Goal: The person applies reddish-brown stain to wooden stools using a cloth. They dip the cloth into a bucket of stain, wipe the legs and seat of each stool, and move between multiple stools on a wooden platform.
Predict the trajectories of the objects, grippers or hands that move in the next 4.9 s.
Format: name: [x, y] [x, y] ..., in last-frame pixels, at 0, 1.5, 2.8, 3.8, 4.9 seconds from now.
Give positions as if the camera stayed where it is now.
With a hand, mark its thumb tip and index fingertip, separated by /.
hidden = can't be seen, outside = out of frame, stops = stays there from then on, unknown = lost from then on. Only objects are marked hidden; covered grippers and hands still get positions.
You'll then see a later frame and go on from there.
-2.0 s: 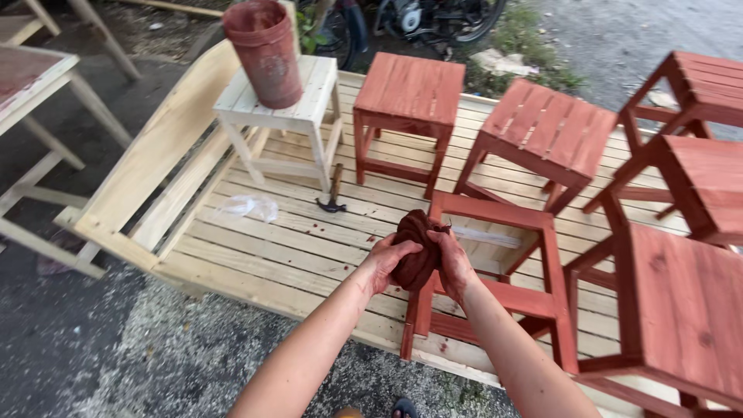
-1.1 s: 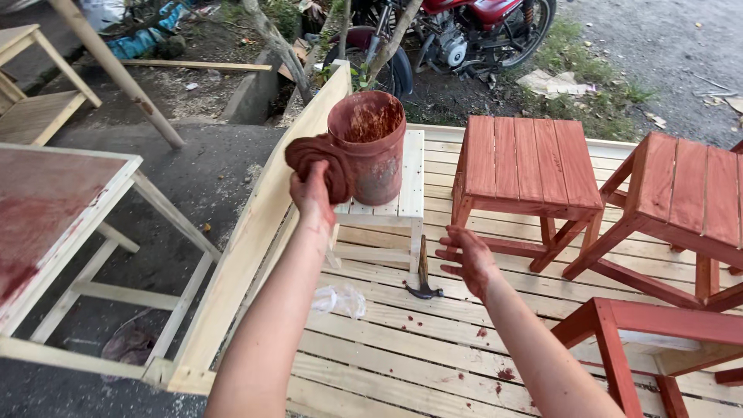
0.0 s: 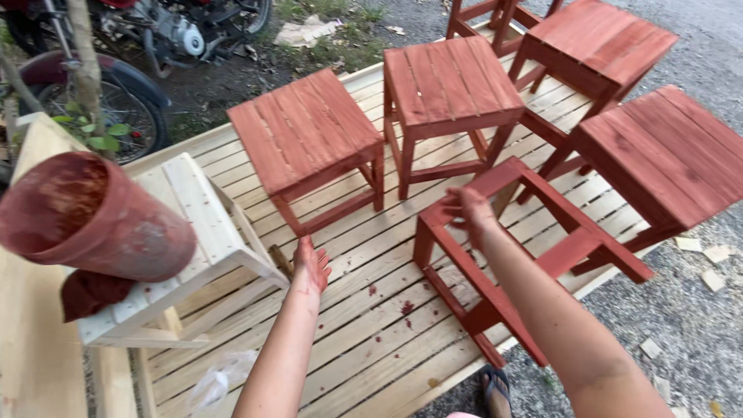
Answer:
red-stained wooden stool with dark knot: [522, 255] [499, 262] [494, 197] [497, 208] [512, 209]
left hand: [307, 223]/[309, 233] [389, 232]/[402, 256] [414, 227]/[395, 222] [442, 268]/[400, 243] [382, 261]/[338, 214]
right hand: [453, 184]/[444, 186] [494, 170]/[487, 189] [558, 151]/[543, 148] [581, 211]/[564, 188] [487, 208]/[502, 162]

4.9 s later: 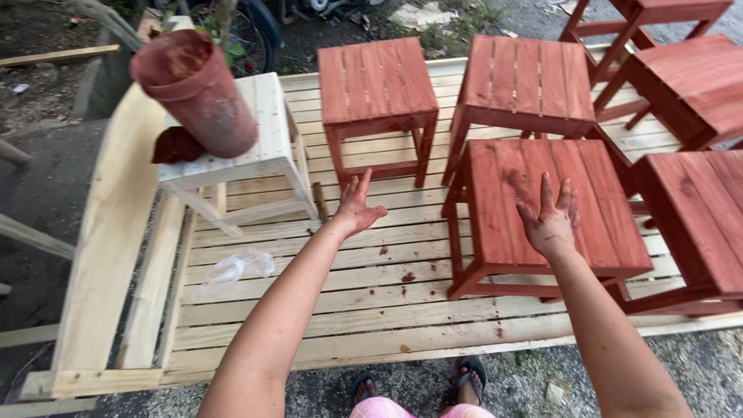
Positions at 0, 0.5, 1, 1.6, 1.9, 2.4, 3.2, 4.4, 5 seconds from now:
stain-soaked reddish-brown cloth: [176, 145] [176, 145] [176, 145] [187, 152] [202, 170] [410, 192] [631, 242] [581, 158] [632, 279]
left hand: [394, 211]/[373, 157] [314, 190]/[290, 148] [243, 179]/[214, 153] [220, 161]/[196, 134] [221, 169]/[203, 156] [398, 195]/[403, 176] [542, 221]/[538, 195] [530, 219]/[516, 192] [533, 209]/[522, 183]
right hand: [512, 200]/[545, 162] [432, 178]/[454, 136] [349, 167]/[359, 126] [340, 200]/[351, 167] [358, 208]/[372, 189] [447, 180]/[426, 179] [620, 240]/[666, 209] [559, 170]/[568, 153] [608, 298]/[618, 274]

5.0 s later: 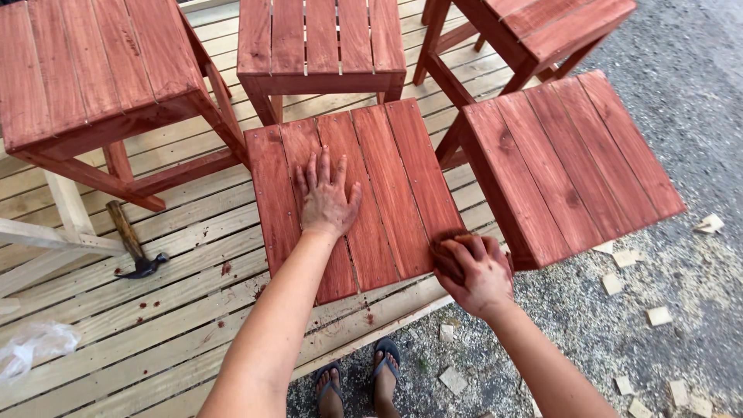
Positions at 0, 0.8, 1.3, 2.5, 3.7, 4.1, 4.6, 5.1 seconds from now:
stain-soaked reddish-brown cloth: [455, 252] [390, 196] [361, 102] [404, 278] [336, 140] [368, 244] [343, 271] [305, 137]
left hand: [357, 185]/[340, 154] [325, 188]/[305, 158] [320, 192]/[302, 161] [314, 176]/[301, 154] [317, 188]/[297, 156] [319, 181]/[304, 154] [261, 159]/[242, 139] [212, 168]/[188, 145]
right hand: [439, 274]/[445, 245] [373, 211]/[384, 188] [343, 126]/[354, 101] [396, 294]/[407, 265] [325, 162]/[341, 132] [357, 257]/[375, 236] [339, 284]/[355, 257] [299, 153]/[318, 125]

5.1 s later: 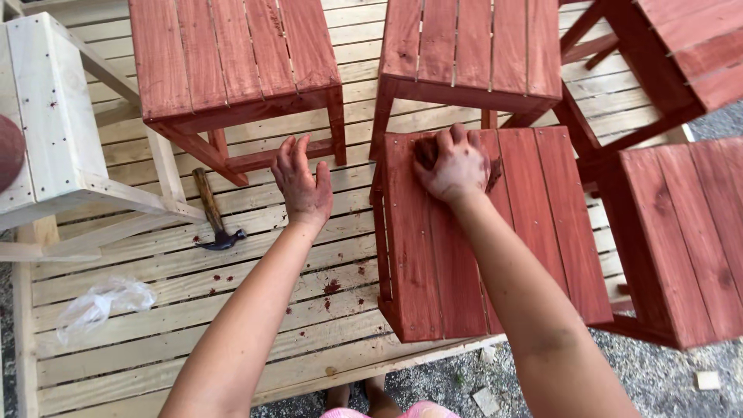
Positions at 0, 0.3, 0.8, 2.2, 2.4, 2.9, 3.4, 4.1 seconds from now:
stain-soaked reddish-brown cloth: [445, 156] [439, 120] [445, 193] [412, 164] [408, 131] [413, 169] [436, 295] [344, 297]
left hand: [324, 164]/[306, 136] [303, 175]/[286, 147] [316, 186]/[304, 157] [293, 180]/[283, 154] [290, 176]/[280, 151] [287, 183]/[278, 158] [284, 234]/[276, 206] [209, 224]/[200, 198]
right hand: [416, 163]/[442, 137] [409, 129]/[433, 107] [419, 206]/[437, 178] [383, 174]/[404, 151] [380, 140]/[400, 123] [386, 179]/[408, 155] [407, 299]/[432, 278] [329, 288]/[347, 263]

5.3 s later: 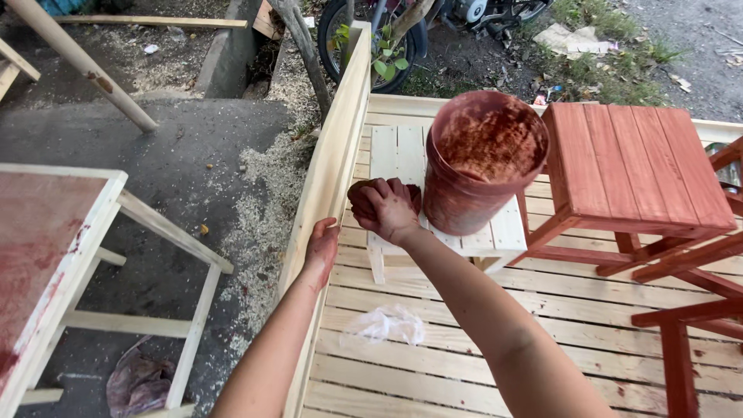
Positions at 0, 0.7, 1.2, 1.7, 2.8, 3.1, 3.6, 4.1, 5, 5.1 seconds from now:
stain-soaked reddish-brown cloth: [374, 203] [376, 202] [376, 202] [376, 202] [376, 202] [376, 202] [380, 204] [366, 222] [525, 348] [553, 362]
reddish plastic stain bucket: [478, 163] [478, 163] [476, 171] [643, 136] [689, 162] stops
pale unstained wooden stool: [441, 203] [441, 203] [441, 203] [441, 203] [441, 203] [434, 193] [434, 197] [425, 230] [593, 357] [616, 371]
left hand: [341, 221]/[340, 211] [407, 172]/[407, 173] [440, 163]/[431, 167] [602, 136]/[571, 136] [496, 177]/[483, 168] [388, 199]/[371, 188] [378, 203]/[344, 195] [360, 221]/[332, 215] [511, 337]/[472, 315] [537, 349]/[497, 322]
right hand: [359, 221]/[361, 190] [464, 243]/[455, 237] [509, 182]/[518, 181] [685, 158]/[687, 149] [596, 212]/[588, 206] [499, 214]/[504, 208] [500, 218]/[495, 221] [484, 267]/[476, 268] [682, 390]/[662, 397] [706, 406]/[683, 411]

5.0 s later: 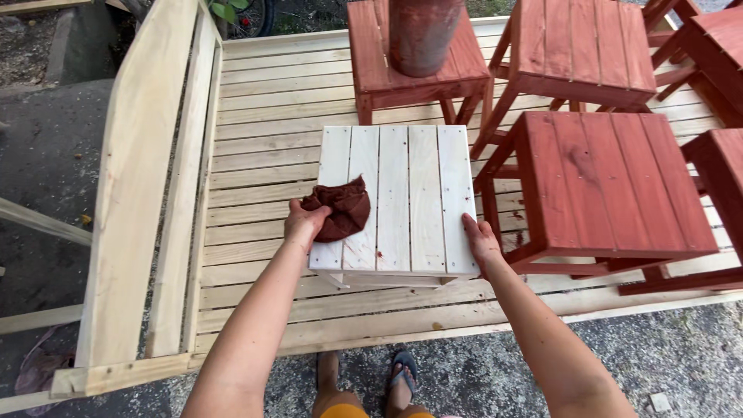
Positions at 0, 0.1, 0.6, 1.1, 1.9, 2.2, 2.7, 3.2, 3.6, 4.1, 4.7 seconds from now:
stain-soaked reddish-brown cloth: [339, 209] [359, 213] [419, 201] [481, 224] [481, 186] [480, 151] [484, 228] [487, 252] [482, 159] [481, 152] [497, 266]
pale unstained wooden stool: [395, 203] [414, 209] [420, 214] stops
left hand: [332, 206]/[304, 200] [354, 210]/[324, 200] [425, 182]/[415, 170] [444, 199]/[433, 179] [428, 205]/[418, 177] [429, 205]/[419, 176] [430, 202]/[420, 171] [430, 201]/[421, 173] [429, 196]/[417, 170] stops
right hand: [461, 210]/[463, 226] [481, 218]/[480, 232] [443, 196]/[448, 176] [481, 213]/[493, 188] [456, 192]/[475, 167] [457, 154]/[478, 137] [464, 239]/[482, 217] [466, 249]/[470, 221] [466, 155]/[466, 142] [456, 160]/[469, 143] [473, 268]/[494, 238]

